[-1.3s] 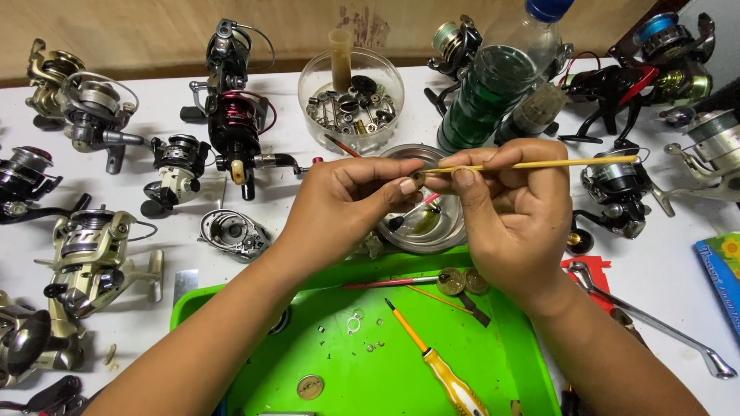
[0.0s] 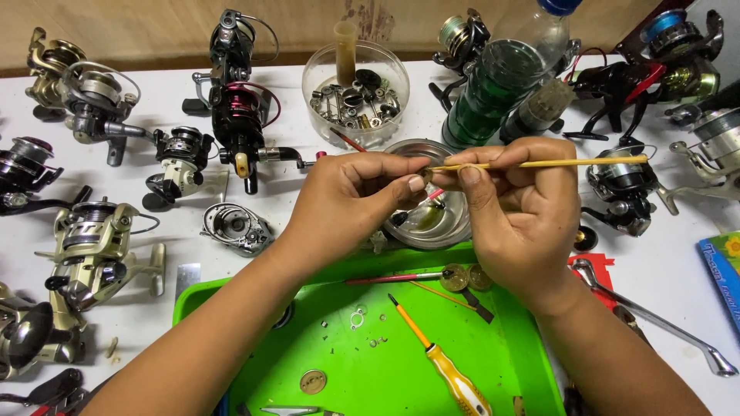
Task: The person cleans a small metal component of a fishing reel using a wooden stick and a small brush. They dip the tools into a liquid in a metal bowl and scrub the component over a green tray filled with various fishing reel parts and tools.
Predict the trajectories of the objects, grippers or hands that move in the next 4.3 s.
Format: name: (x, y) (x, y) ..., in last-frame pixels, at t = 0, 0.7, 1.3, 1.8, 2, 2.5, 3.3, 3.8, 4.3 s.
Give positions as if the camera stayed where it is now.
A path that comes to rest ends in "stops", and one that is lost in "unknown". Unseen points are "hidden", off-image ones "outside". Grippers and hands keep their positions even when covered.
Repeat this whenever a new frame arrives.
thin wooden stick: (536, 164) (535, 157) (532, 149) (539, 153) stops

